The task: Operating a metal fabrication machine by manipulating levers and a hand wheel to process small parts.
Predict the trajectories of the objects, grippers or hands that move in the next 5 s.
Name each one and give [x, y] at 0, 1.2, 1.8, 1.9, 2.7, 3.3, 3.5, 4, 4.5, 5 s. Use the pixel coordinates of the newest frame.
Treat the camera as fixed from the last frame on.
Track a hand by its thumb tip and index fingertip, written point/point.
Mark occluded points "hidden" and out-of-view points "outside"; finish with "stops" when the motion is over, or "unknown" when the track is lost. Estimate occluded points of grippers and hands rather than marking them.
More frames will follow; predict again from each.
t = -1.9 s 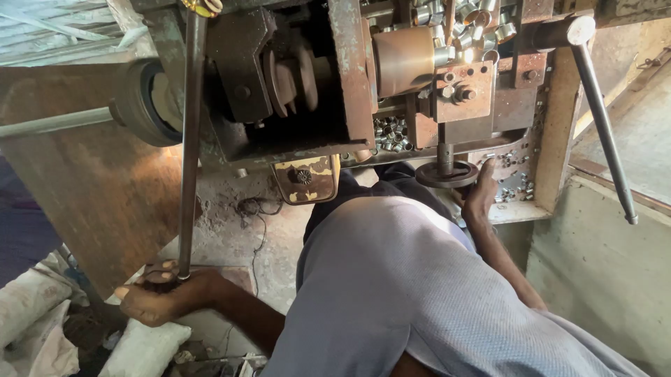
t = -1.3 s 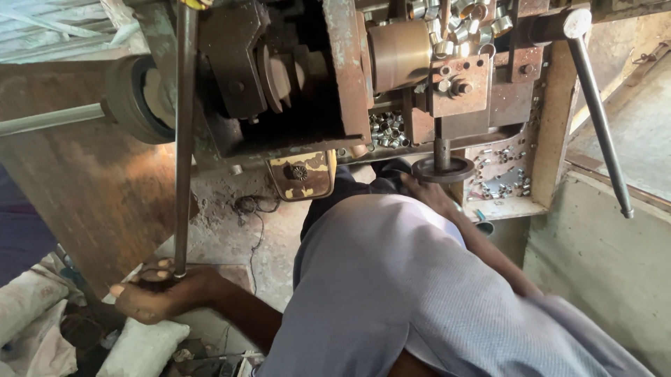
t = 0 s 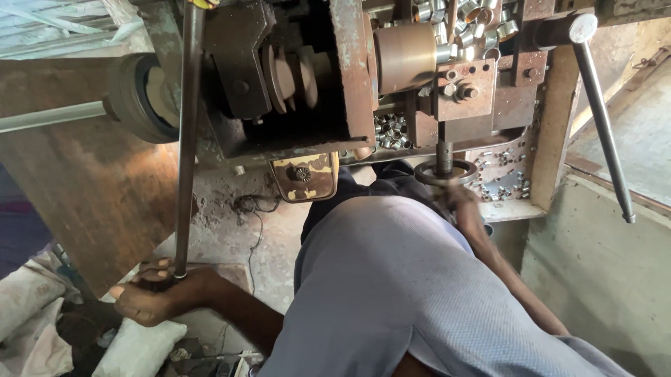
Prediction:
left hand: [152, 274]/[117, 289] [155, 266]/[119, 293] [159, 265]/[124, 298] [161, 263]/[124, 293] [159, 269]/[125, 290] [160, 263]/[123, 291] [164, 264]/[129, 294] [156, 265]/[124, 295] [153, 275]/[119, 290] [159, 267]/[127, 288]
right hand: [457, 178]/[433, 183] [461, 173]/[453, 175] [411, 186]/[414, 188] [460, 189]/[447, 186] [501, 159]/[467, 163] [409, 175]/[416, 181] [467, 175]/[456, 179] [424, 183]/[417, 179] [424, 186]/[423, 180] [497, 158]/[464, 164]

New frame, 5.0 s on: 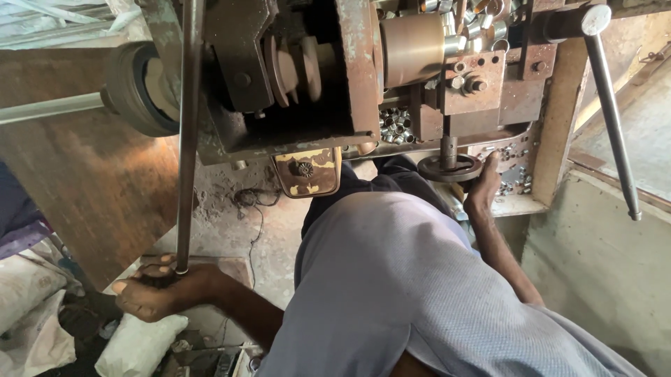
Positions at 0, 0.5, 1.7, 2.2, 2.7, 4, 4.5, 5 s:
left hand: [156, 262]/[124, 284] [158, 257]/[121, 283] [148, 271]/[140, 278] [155, 263]/[129, 284] [163, 257]/[126, 284] [154, 260]/[122, 283] [162, 260]/[132, 286] [160, 259]/[125, 285]
right hand: [499, 155]/[465, 161] [429, 171]/[427, 176] [423, 183]/[425, 180] [500, 155]/[466, 160] [423, 178]/[423, 174] [442, 183]/[436, 178] [503, 158]/[471, 162] [413, 176]/[416, 180]

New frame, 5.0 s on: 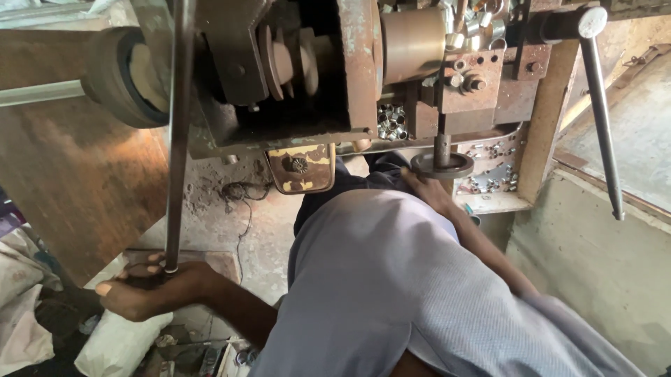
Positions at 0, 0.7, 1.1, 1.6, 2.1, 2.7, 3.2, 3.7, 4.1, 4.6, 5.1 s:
left hand: [147, 260]/[110, 288] [143, 263]/[107, 302] [142, 267]/[109, 302] [147, 260]/[104, 290] [146, 264]/[112, 289] [150, 266]/[112, 292] [137, 271]/[104, 293] [123, 298]/[108, 281] [133, 271]/[104, 290] [142, 265]/[105, 292] [153, 267]/[116, 296]
right hand: [406, 172]/[408, 175] [417, 172]/[412, 167] [440, 169]/[434, 169] [490, 154]/[457, 160] [470, 168]/[450, 184] [408, 183]/[408, 173] [454, 188]/[440, 190] [481, 163]/[451, 168] [493, 157]/[458, 163] [428, 167]/[422, 180] [406, 185]/[411, 168]

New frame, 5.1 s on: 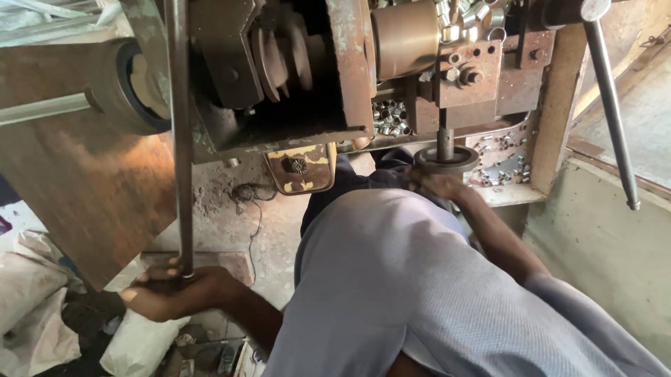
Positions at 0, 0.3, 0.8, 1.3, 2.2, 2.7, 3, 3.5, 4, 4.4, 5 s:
left hand: [167, 268]/[133, 297] [145, 270]/[109, 300] [146, 270]/[123, 287] [149, 271]/[120, 298] [157, 264]/[121, 298] [153, 265]/[118, 294] [148, 267]/[112, 297] [147, 273]/[112, 297] [154, 266]/[119, 294] [164, 270]/[124, 302] [150, 280]/[117, 295]
right hand: [418, 180]/[423, 163] [436, 166]/[425, 166] [423, 180]/[420, 181] [500, 147]/[465, 152] [423, 182]/[426, 181] [439, 183]/[427, 186] [427, 172]/[426, 165] [501, 146]/[462, 151] [416, 174]/[419, 174] [413, 182]/[416, 171] [470, 172]/[459, 163]

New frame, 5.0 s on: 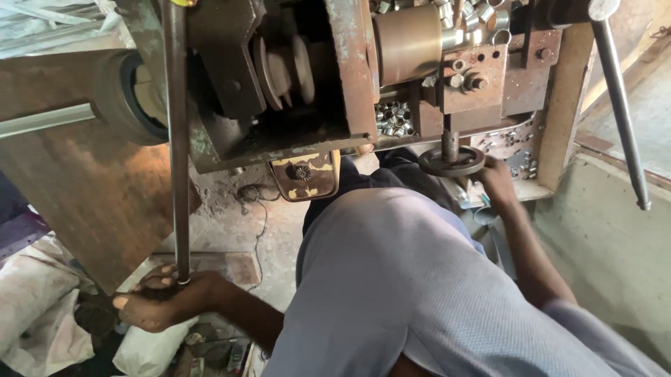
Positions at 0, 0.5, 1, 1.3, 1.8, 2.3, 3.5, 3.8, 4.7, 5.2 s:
left hand: [152, 284]/[120, 299] [159, 273]/[118, 299] [151, 273]/[115, 304] [160, 273]/[116, 303] [171, 272]/[131, 303] [157, 271]/[122, 304] [165, 271]/[121, 304] [162, 268]/[130, 297] [150, 275]/[116, 307] [155, 275]/[127, 305]
right hand: [473, 169]/[462, 160] [502, 150]/[465, 153] [503, 145]/[463, 151] [422, 163]/[422, 171] [419, 184]/[418, 166] [462, 177]/[448, 181] [455, 161]/[445, 165] [473, 175]/[461, 170] [442, 163]/[439, 155] [499, 148]/[465, 152]

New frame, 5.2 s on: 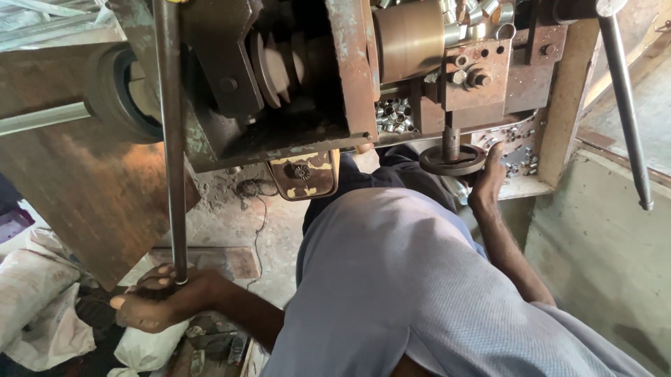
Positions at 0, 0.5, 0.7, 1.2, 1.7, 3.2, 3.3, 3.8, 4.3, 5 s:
long metal lever: [174, 141] [178, 139] [175, 137] [188, 143] [184, 141] [177, 144] [181, 144] [188, 145] [180, 141] [178, 139]
left hand: [156, 273]/[129, 303] [160, 272]/[125, 304] [159, 268]/[123, 297] [180, 269]/[143, 306] [157, 282]/[130, 291] [152, 278]/[116, 305] [150, 282]/[118, 302] [176, 283]/[140, 313] [145, 295]/[116, 297] [160, 269]/[131, 300]
right hand: [503, 146]/[469, 150] [503, 150]/[466, 157] [463, 157]/[451, 162] [434, 178]/[427, 162] [470, 171]/[460, 172] [426, 171]/[423, 165] [446, 167]/[445, 162] [443, 168]/[431, 163] [435, 166]/[434, 161] [511, 145]/[472, 151]

